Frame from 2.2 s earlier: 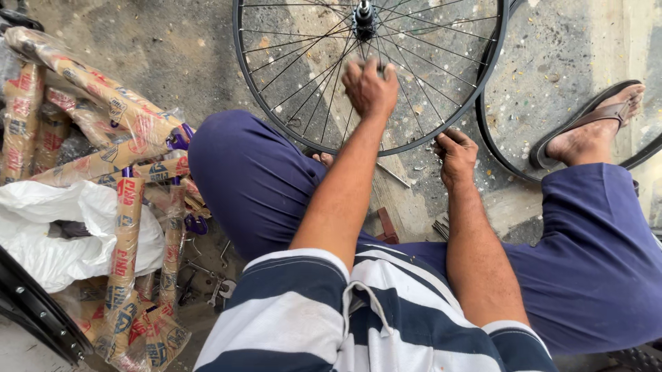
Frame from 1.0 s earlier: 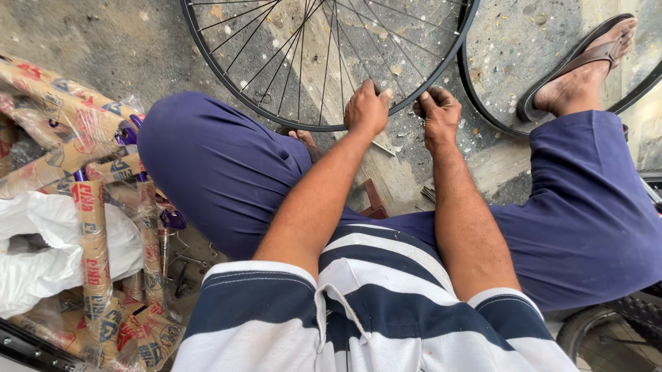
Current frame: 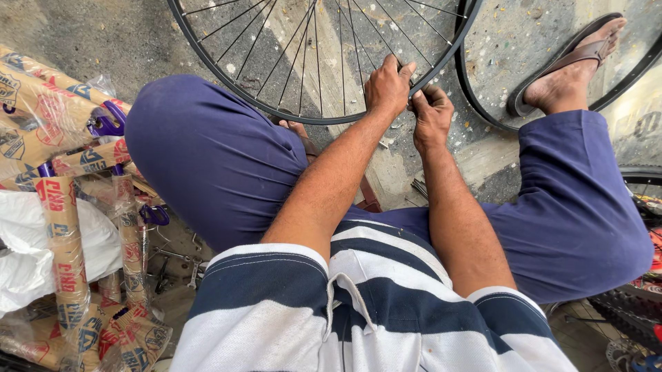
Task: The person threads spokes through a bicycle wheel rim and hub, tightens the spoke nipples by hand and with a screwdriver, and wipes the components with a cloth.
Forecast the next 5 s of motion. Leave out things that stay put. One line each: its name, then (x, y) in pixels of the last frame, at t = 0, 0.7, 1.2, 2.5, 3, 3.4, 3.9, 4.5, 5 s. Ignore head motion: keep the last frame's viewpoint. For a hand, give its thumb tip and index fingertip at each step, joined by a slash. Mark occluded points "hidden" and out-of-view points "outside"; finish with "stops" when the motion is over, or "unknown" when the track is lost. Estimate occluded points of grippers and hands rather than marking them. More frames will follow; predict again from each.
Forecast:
black spoked bicycle wheel: (323, 21) (322, 23) (321, 20) (321, 17) (321, 11) (321, 7) (320, 3) (320, 4) (317, 11)
left hand: (415, 62)/(400, 70) (412, 66)/(414, 54) (402, 78)/(417, 63) (401, 81)/(401, 82) (405, 81)/(404, 81) (405, 80)/(403, 82) (407, 74)/(404, 79) (409, 70)/(405, 73) (373, 80)/(357, 65)
right hand: (416, 91)/(417, 87) (418, 88)/(421, 82) (411, 97)/(415, 88) (415, 99)/(416, 88) (420, 90)/(422, 85) (417, 89)/(417, 82) (417, 87)/(417, 82) (416, 84)/(416, 78) (417, 77)/(417, 70)

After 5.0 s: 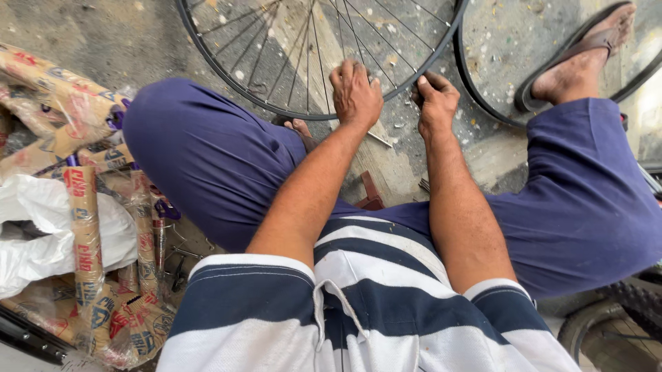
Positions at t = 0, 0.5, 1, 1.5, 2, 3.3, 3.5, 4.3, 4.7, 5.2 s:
black spoked bicycle wheel: (321, 21) (324, 33) (324, 40) (324, 41) (325, 41) (325, 42) (325, 42) (335, 19) (334, 7) (333, 7)
left hand: (376, 83)/(360, 69) (415, 64)/(401, 64) (419, 68)/(407, 71) (418, 68)/(407, 71) (423, 70)/(410, 69) (421, 68)/(408, 68) (421, 67)/(409, 67) (432, 64)/(442, 43) (417, 77)/(432, 56) (420, 71)/(436, 52)
right hand: (421, 77)/(421, 71) (426, 94)/(428, 90) (420, 98)/(424, 91) (418, 96)/(421, 89) (418, 97)/(421, 91) (423, 89)/(426, 86) (424, 89)/(428, 85) (425, 82)/(434, 76) (424, 87)/(430, 81) (422, 87)/(430, 80)

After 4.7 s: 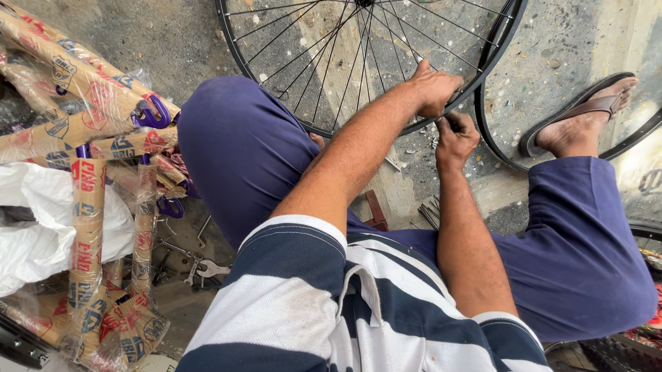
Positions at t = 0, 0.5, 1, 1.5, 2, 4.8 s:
black spoked bicycle wheel: (365, 26) (364, 26) (360, 28) (356, 30) (354, 31) (419, 19)
left hand: (434, 108)/(451, 90) (439, 103)/(455, 88) (435, 104)/(451, 93) (436, 103)/(449, 97) (436, 105)/(449, 92) (524, 183)/(521, 138)
right hand: (438, 118)/(445, 114) (436, 118)/(445, 113) (438, 116)/(445, 111) (434, 117)/(442, 113) (436, 116)/(442, 112) (522, 114)/(522, 112)

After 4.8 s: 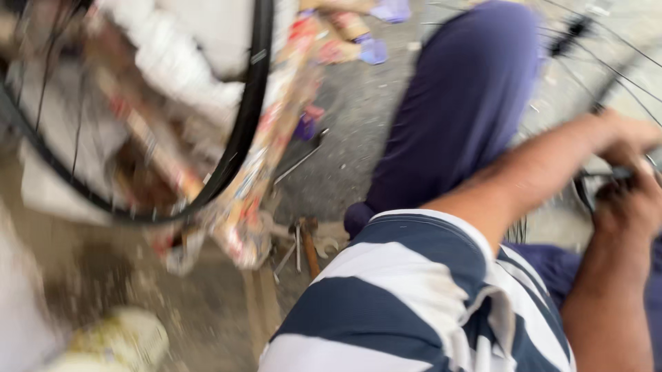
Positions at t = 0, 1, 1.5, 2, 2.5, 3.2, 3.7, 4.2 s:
black spoked bicycle wheel: (574, 46) outside stops
crumpled paper wrapper: hidden hidden hidden hidden hidden hidden (577, 69) (512, 120)
left hand: outside (627, 98)/(629, 86) (303, 65)/(285, 46) (188, 26)/(165, 9) (190, 1)/outside (156, 1)/outside (554, 60)/(555, 44) (493, 73)/(499, 92)
right hand: (643, 157)/(638, 156) (539, 123)/(535, 121) (533, 85)/(543, 81) (529, 107)/(537, 104) (518, 129)/(530, 126) (509, 102)/(517, 96) (580, 105)/(594, 50) (520, 161)/(535, 137)

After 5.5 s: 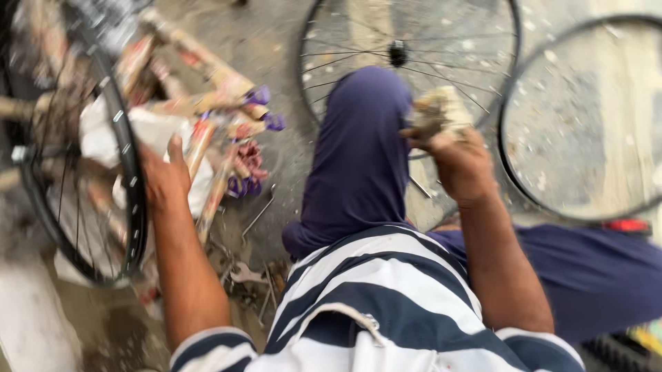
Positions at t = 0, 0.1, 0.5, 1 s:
crumpled paper wrapper: (439, 116) (423, 123) (384, 145) (264, 127)
left hand: (183, 138)/(133, 134) (217, 135)/(163, 122) (381, 170)/(371, 165) (235, 131)/(247, 134)
right hand: (442, 142)/(426, 119) (415, 163)/(410, 129) (376, 179)/(378, 150) (464, 143)/(410, 119)

